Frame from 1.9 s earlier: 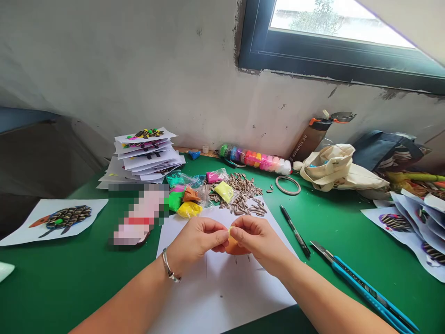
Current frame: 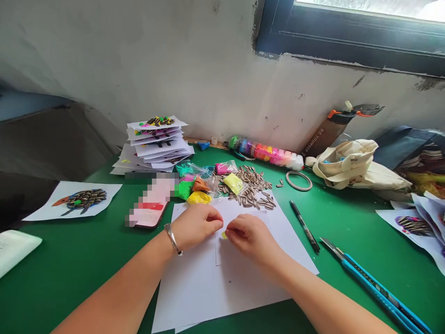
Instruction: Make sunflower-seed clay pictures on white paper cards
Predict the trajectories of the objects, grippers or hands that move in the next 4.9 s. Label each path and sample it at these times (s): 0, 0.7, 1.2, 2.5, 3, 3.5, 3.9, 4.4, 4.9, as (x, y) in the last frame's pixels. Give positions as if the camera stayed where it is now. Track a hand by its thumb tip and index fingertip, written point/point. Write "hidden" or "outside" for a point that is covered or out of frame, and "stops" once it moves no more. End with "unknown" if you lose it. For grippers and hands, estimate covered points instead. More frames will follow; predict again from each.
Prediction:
left hand: (223, 225)/(222, 232) (223, 229)/(222, 236) (222, 230)/(220, 243) (223, 235)/(222, 242) (224, 231)/(227, 239) (223, 231)/(227, 238) (223, 230)/(225, 241) (219, 234)/(220, 247) (219, 236)/(219, 248)
right hand: (231, 231)/(230, 240) (248, 235)/(234, 238) (241, 240)/(229, 232) (239, 249)/(227, 234) (237, 250)/(228, 237) (242, 243)/(229, 232) (242, 244)/(227, 232) (241, 245)/(226, 236) (239, 251)/(229, 244)

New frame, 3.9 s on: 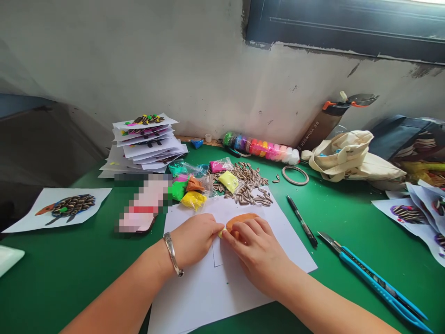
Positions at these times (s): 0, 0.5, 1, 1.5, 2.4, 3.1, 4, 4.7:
left hand: (219, 231)/(221, 241) (215, 235)/(217, 248) (216, 237)/(216, 250) (216, 239)/(217, 251) (214, 237)/(209, 251) (215, 236)/(213, 247) stops
right hand: (239, 244)/(223, 233) (238, 245)/(223, 237) (236, 252)/(226, 245) (238, 251)/(224, 242) (226, 259)/(222, 245) (225, 255)/(221, 239) (225, 255)/(223, 238) (237, 244)/(231, 237)

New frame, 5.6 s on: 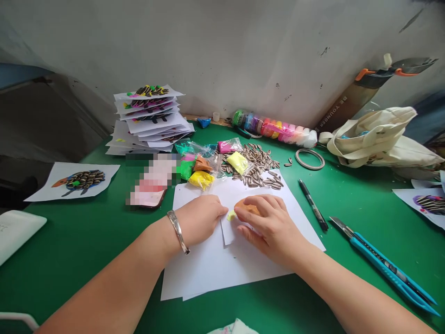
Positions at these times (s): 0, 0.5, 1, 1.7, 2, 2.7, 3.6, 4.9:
right hand: (241, 225)/(235, 215) (238, 226)/(233, 213) (236, 228)/(232, 215) (236, 238)/(229, 224) (239, 233)/(234, 222) (240, 227)/(233, 218) (240, 227)/(233, 220) (242, 220)/(236, 212)

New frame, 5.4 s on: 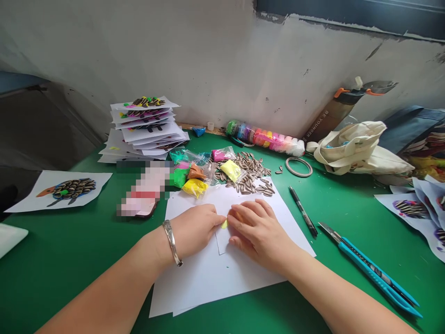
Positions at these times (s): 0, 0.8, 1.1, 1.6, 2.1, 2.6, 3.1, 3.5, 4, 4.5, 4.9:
right hand: (233, 235)/(227, 221) (233, 242)/(225, 222) (236, 240)/(229, 220) (234, 245)/(229, 226) (235, 241)/(228, 222) (232, 247)/(225, 225) (226, 251)/(221, 226) (226, 254)/(220, 228) (231, 247)/(225, 224) (230, 248)/(224, 217) (227, 257)/(220, 228)

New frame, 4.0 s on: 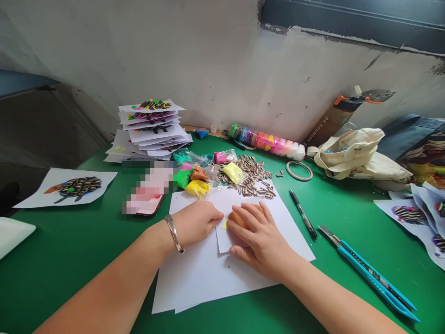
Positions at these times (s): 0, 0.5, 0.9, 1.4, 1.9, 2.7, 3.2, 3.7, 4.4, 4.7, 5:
striped sunflower seed: hidden hidden hidden hidden hidden hidden hidden hidden (271, 193) (247, 212) (247, 209)
right hand: (233, 247)/(227, 224) (232, 248)/(226, 218) (229, 256)/(223, 228) (229, 265)/(221, 229) (234, 250)/(227, 222) (254, 226)/(248, 212) (275, 204)/(265, 199) (274, 198)/(269, 205) (274, 198)/(266, 196) (253, 209)/(245, 212) (252, 208)/(247, 208)

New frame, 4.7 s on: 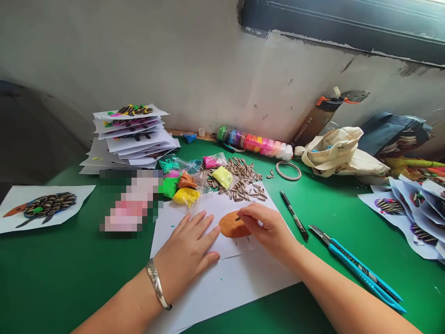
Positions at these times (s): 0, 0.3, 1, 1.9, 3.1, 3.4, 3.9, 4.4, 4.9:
striped sunflower seed: (238, 219) (238, 216) (238, 215) (239, 215) (235, 216) (224, 215) (252, 208) (225, 217) hidden
left hand: (214, 250)/(221, 230) (213, 251)/(221, 229) (214, 250)/(220, 235) (212, 247)/(220, 228) (207, 250)/(211, 223) (212, 250)/(213, 223) (210, 246)/(214, 221) stops
right hand: (244, 216)/(236, 220) (244, 214)/(238, 214) (244, 213)/(238, 212) (244, 213)/(238, 213) (241, 215)/(234, 218) (234, 212)/(228, 217) (258, 208)/(255, 207) (234, 212)/(227, 217) (213, 232)/(211, 238)

